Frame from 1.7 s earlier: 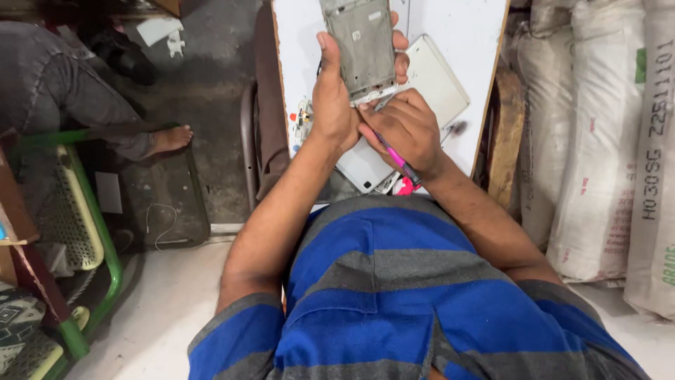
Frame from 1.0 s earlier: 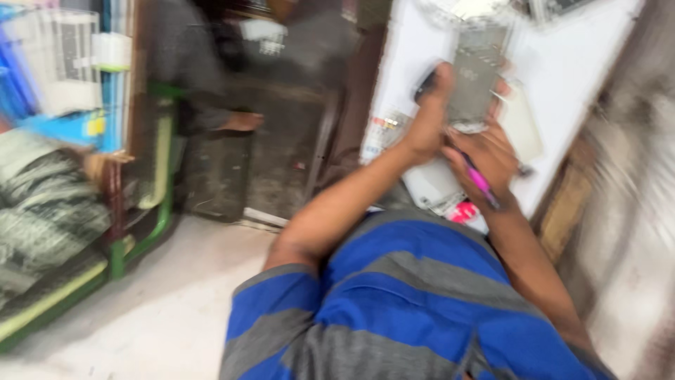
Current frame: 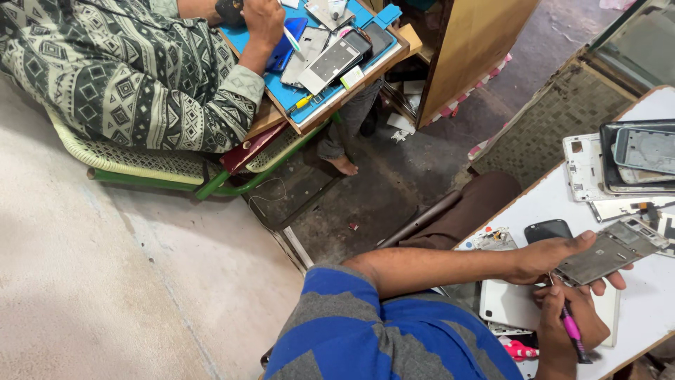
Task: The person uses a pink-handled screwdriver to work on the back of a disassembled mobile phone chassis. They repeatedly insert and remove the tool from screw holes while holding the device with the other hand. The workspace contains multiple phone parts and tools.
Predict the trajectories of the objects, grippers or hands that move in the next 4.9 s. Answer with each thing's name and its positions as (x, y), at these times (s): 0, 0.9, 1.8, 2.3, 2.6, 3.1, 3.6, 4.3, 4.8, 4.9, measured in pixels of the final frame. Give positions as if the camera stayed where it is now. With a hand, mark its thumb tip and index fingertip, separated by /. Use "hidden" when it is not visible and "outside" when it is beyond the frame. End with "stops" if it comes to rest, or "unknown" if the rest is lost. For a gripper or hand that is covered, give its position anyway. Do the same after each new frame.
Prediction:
grey metal phone chassis: (610, 251) (614, 252) (605, 252) (601, 251) (603, 250) (604, 249) (603, 248) (590, 248) stops
pink-handled screwdriver: (570, 323) (566, 322) (566, 321) (562, 320) (567, 321) (567, 321) (568, 319) (567, 321) (564, 323) (573, 337)
left hand: (588, 230)/(622, 266) (591, 232)/(620, 265) (586, 228)/(616, 260) (582, 227)/(614, 261) (583, 227)/(615, 259) (583, 226)/(615, 258) (584, 224)/(616, 255) (568, 222)/(607, 257) stops
right hand: (557, 287)/(549, 284) (557, 286)/(555, 280) (555, 284)/(551, 279) (551, 283)/(548, 281) (557, 284)/(554, 278) (559, 284)/(556, 277) (558, 283)/(555, 276) (559, 285)/(559, 273) (555, 286)/(554, 276) (573, 296)/(568, 282)

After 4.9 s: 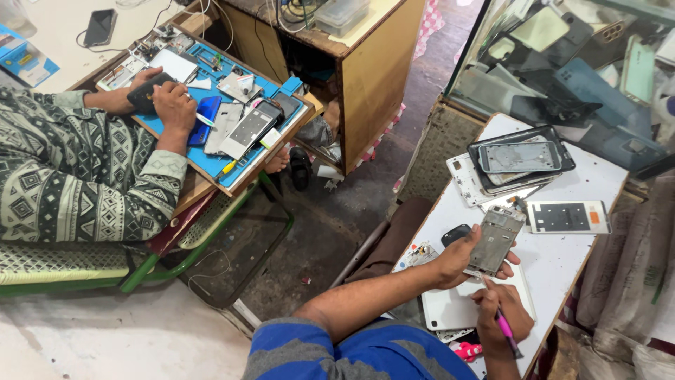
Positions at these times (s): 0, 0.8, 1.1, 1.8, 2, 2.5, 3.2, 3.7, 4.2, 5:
grey metal phone chassis: (494, 243) (515, 249) (513, 261) (501, 259) (500, 259) (500, 265) (494, 260) (506, 265) (500, 268) (500, 260)
pink-handled screwdriver: (503, 324) (506, 306) (504, 304) (499, 306) (499, 306) (499, 312) (493, 309) (507, 308) (507, 315) (502, 309)
left hand: (474, 225)/(512, 246) (513, 269)/(514, 240) (517, 259)/(516, 222) outside outside outside (117, 209)/(70, 242) (136, 181)/(160, 120) (439, 230)/(445, 217) (490, 258)/(515, 249)
right hand: (493, 287)/(487, 276) (492, 277)/(523, 261) (483, 277)/(519, 260) (475, 280)/(506, 262) (474, 280)/(507, 261) (476, 285)/(508, 267) (468, 279)/(499, 261) (485, 282)/(510, 267) (480, 290)/(504, 269) (476, 284)/(503, 270)

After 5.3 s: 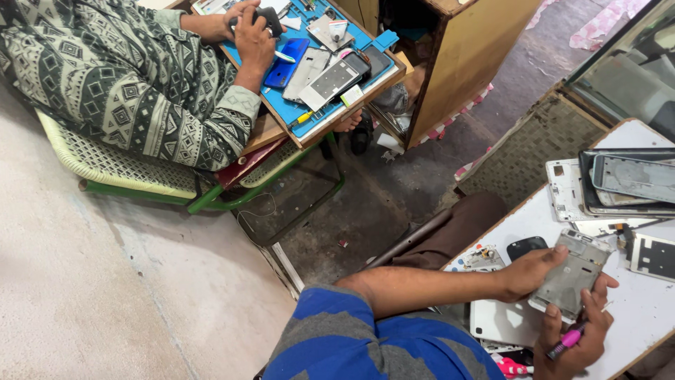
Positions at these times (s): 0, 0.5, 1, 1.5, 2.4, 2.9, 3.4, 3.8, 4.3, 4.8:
grey metal phone chassis: (572, 277) (566, 279) (570, 265) (554, 262) (564, 262) (551, 253) (554, 267) (576, 285) (582, 306) (585, 299)
pink-handled screwdriver: (572, 338) (567, 339) (586, 349) (570, 336) (560, 332) (556, 322) (570, 330) (563, 327) (582, 343) (582, 339)
left hand: (563, 248)/(584, 267) (560, 251)/(580, 270) (560, 236)/(589, 261) (544, 231)/(580, 266) (557, 233)/(583, 268) (544, 228)/(571, 255) (553, 244)/(578, 256) (586, 309)/(593, 266) outside outside
right hand: (552, 304)/(582, 298) (555, 307)/(580, 294) (588, 351)/(570, 307) (556, 306)/(567, 307) (540, 300)/(553, 303) (540, 290)/(547, 288) (570, 307)/(575, 292) (532, 307)/(576, 292) (561, 321)/(590, 302) (555, 318)/(588, 301)

